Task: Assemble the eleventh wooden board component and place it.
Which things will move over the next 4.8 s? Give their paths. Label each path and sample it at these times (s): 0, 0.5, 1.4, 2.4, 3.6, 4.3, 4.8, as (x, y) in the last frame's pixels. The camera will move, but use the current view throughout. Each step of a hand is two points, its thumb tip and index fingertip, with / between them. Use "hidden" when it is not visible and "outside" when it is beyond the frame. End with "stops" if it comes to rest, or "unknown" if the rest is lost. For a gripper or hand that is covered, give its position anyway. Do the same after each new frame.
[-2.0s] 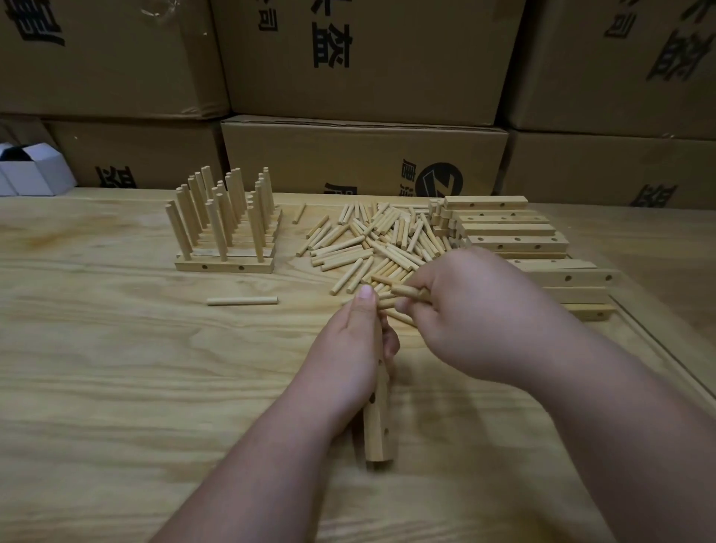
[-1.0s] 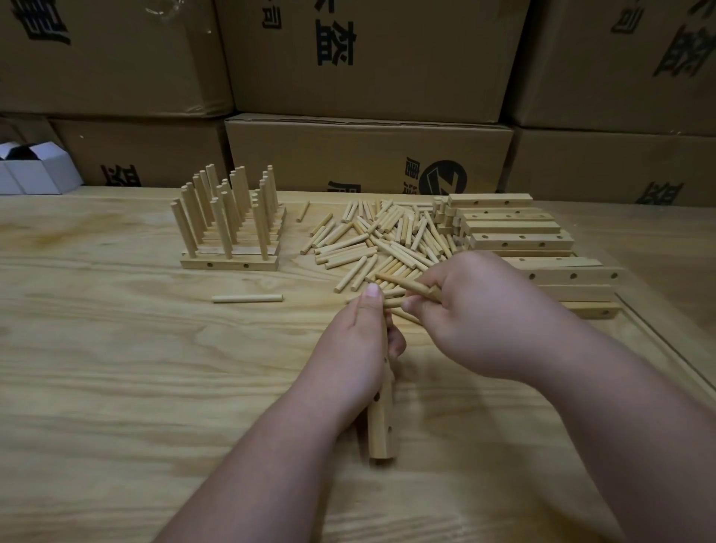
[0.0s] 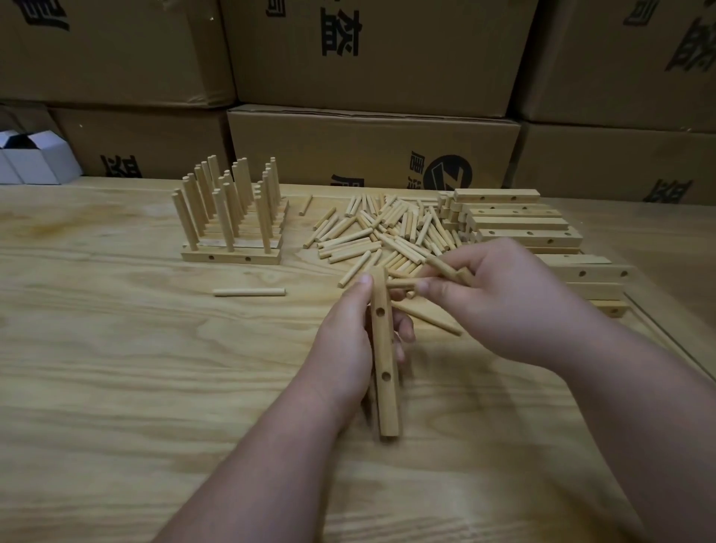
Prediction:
wooden bar with holes: (384, 352) (364, 301) (371, 303) (378, 295) (340, 300) stops
wooden dowel: (407, 283) (388, 223) (414, 235) (425, 242) (353, 222) (356, 226) (364, 226)
wooden dowel: hidden hidden (415, 294) (413, 300) (372, 264) (375, 265) (380, 271)
wooden dowel: (447, 270) hidden hidden hidden (471, 306) (400, 323) (397, 326)
left hand: (368, 271)/(415, 308) (347, 269)/(386, 301) (364, 269)/(401, 305) (371, 273)/(402, 320) (323, 267)/(354, 296) (321, 268)/(360, 296) (327, 265)/(369, 307)
right hand: (412, 277)/(413, 291) (470, 221)/(470, 234) (406, 301)/(397, 294) (395, 294)/(406, 314) (474, 237)/(432, 265) (397, 269)/(377, 320) (384, 284)/(372, 330)

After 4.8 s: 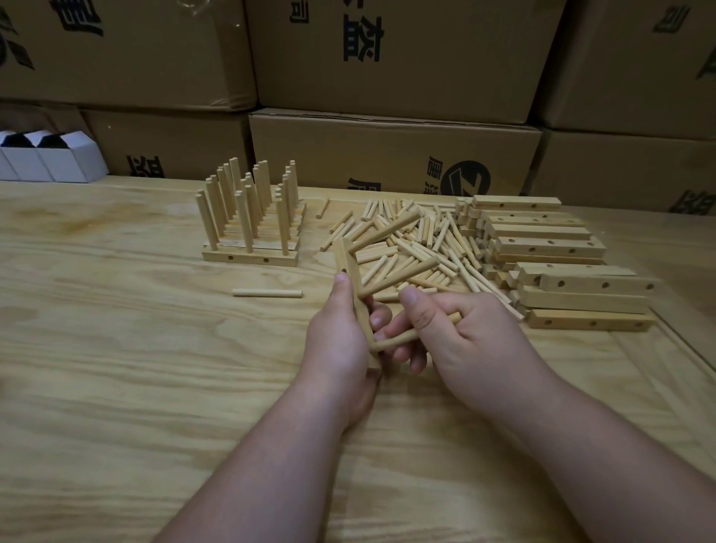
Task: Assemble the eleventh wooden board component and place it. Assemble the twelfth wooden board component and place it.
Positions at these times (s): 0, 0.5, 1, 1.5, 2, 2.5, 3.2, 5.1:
wooden bar with holes: (358, 305) (366, 302) (361, 295) (360, 292) (356, 296) (359, 299) (374, 280) (245, 265)
wooden dowel: (385, 231) (401, 233) (402, 236) (398, 235) (393, 232) (401, 236) (408, 214) (207, 228)
wooden dowel: (399, 277) (412, 282) (412, 287) (408, 285) (403, 284) (408, 289) (424, 262) (246, 230)
wooden dowel: (416, 333) (413, 342) (417, 345) (412, 346) (408, 346) (411, 347) (442, 311) (284, 231)
left hand: (346, 268)/(387, 312) (352, 270)/(383, 305) (350, 270)/(377, 309) (348, 270)/(380, 305) (342, 269)/(373, 313) (344, 267)/(371, 312) (371, 279)/(383, 270) unknown
right hand: (405, 290)/(390, 335) (402, 314)/(424, 345) (380, 350)/(384, 347) (375, 350)/(377, 346) (374, 346)/(378, 344) (377, 349)/(381, 348) (402, 322)/(437, 258) (279, 259)/(289, 273)

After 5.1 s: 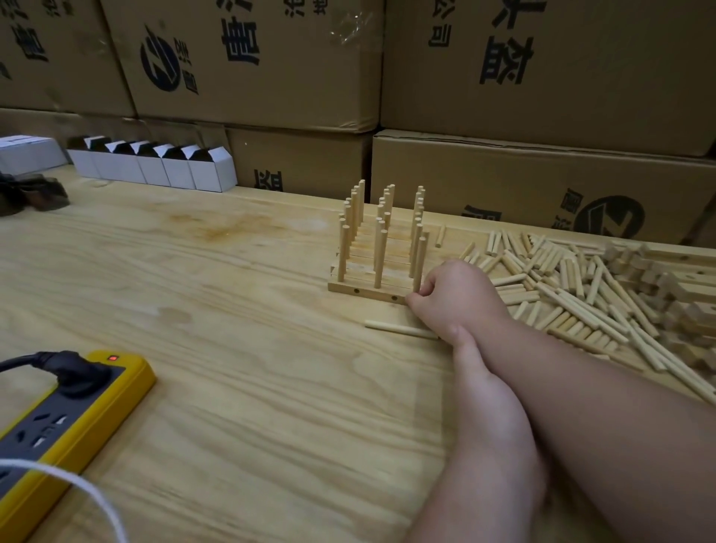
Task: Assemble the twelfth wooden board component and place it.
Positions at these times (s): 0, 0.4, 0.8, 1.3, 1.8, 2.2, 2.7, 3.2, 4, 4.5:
wooden bar with holes: outside outside outside outside outside outside outside (613, 372) (514, 404) (520, 408)
wooden dowel: (401, 329) (400, 329) (507, 273) outside (632, 373) (656, 386) (656, 386) (656, 386) (656, 386) (614, 409)
wooden dowel: hidden hidden hidden outside outside outside outside outside (678, 445) (676, 448)
right hand: (410, 293)/(422, 311) (391, 337)/(412, 335) (513, 294)/(515, 302) (658, 404)/(666, 413) outside outside outside (658, 390)/(652, 351) (607, 411)/(594, 348) (596, 411)/(562, 355)

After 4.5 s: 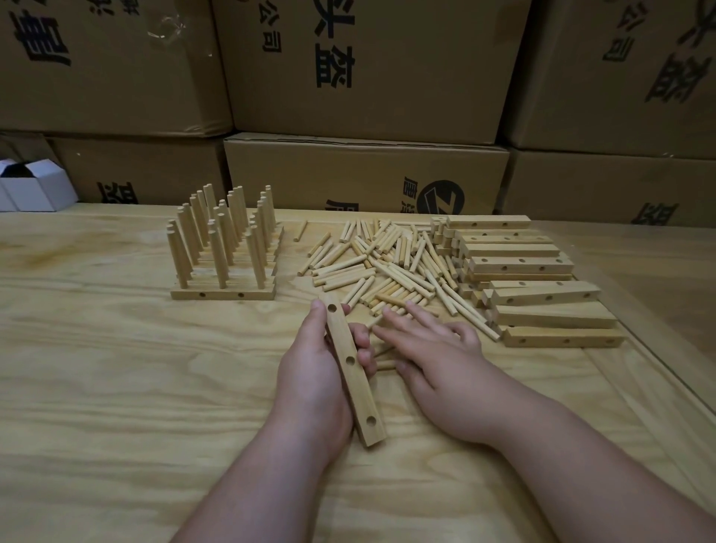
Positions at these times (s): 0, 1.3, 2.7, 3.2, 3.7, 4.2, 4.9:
wooden bar with holes: (354, 369) (354, 369) (365, 379) (366, 381) (364, 381) (363, 379) (362, 385)
wooden dowel: (384, 349) (402, 347) (396, 325) (398, 316) (395, 320) stops
wooden dowel: (389, 365) (393, 361) (419, 333) (422, 327) (423, 332) (430, 320) (416, 319)
left hand: (321, 298)/(353, 308) (326, 301)/(361, 303) (366, 301)/(387, 311) (370, 302)/(390, 312) (380, 304)/(391, 308) (367, 298)/(388, 318) (380, 306)/(392, 325)
right hand: (396, 356)/(369, 316) (404, 354)/(404, 347) (405, 334)/(414, 339) (414, 322)/(414, 343) (400, 337)/(400, 330) (415, 326)/(420, 331) (406, 325)/(406, 335)

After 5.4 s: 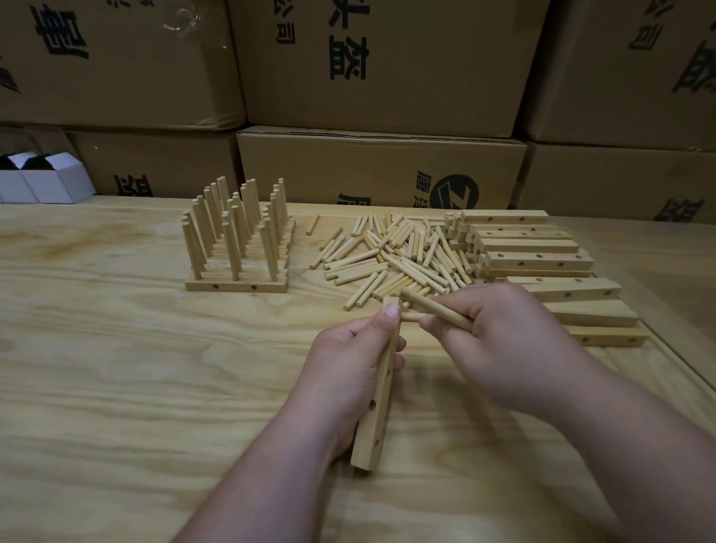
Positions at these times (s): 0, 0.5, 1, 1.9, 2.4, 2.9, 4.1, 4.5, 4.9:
wooden bar with holes: (378, 383) (381, 375) (366, 324) (379, 327) (385, 331) (371, 328) (374, 319) (375, 317) (378, 325)
wooden dowel: (414, 317) (415, 311) (402, 251) (436, 269) (447, 274) (415, 258) (420, 264) stops
wooden dowel: hidden hidden hidden (401, 310) (402, 329) (412, 327) (397, 326) stops
wooden dowel: (437, 310) (443, 296) (518, 252) (430, 310) (424, 311) (439, 284) (429, 318) (401, 331) (419, 324)
left hand: (396, 296)/(412, 336) (387, 294)/(415, 332) (350, 293)/(387, 296) (369, 292)/(395, 303) (381, 294)/(411, 309) (388, 307)/(401, 308) (370, 300)/(406, 312) (373, 305)/(402, 307) (370, 307)/(398, 313)
right hand: (421, 317)/(430, 344) (422, 309)/(424, 330) (487, 241)/(460, 249) (413, 324)/(414, 329) (408, 320)/(421, 343) (421, 294)/(425, 316) (408, 325)/(413, 343) (417, 343)/(406, 340) (416, 333)/(406, 331)

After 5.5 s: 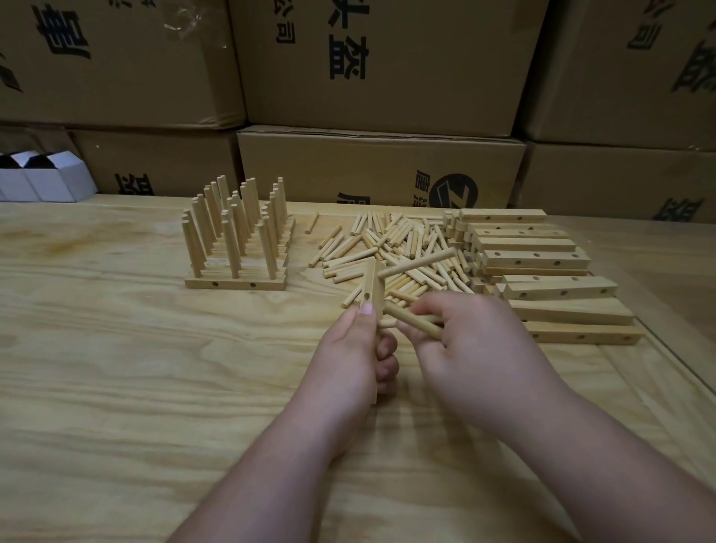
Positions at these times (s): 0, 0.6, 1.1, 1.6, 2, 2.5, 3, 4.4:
wooden bar with holes: (375, 322) (346, 320) (345, 320) (350, 320) (355, 320) (349, 317) (335, 319) (325, 255)
wooden dowel: (417, 262) (367, 245) (368, 245) (385, 250) (397, 255) (376, 244) (355, 245) (323, 174)
wooden dowel: (390, 324) (378, 295) (380, 294) (396, 303) (402, 312) (397, 294) (375, 294) (367, 218)
wooden dowel: (414, 321) (420, 284) (405, 360) (400, 363) (402, 368) (411, 343) (393, 340) (400, 255)
left hand: (368, 308)/(386, 321) (332, 292)/(363, 293) (333, 291)/(364, 290) (341, 290)/(371, 293) (346, 292)/(380, 293) (336, 291)/(368, 289) (320, 293)/(348, 290) (310, 279)/(359, 284)
right hand: (408, 331)/(403, 329) (421, 283)/(430, 281) (384, 361)/(396, 365) (376, 370)/(383, 369) (370, 364)/(381, 383) (391, 346)/(396, 346) (384, 341)/(382, 346) (368, 301)/(372, 306)

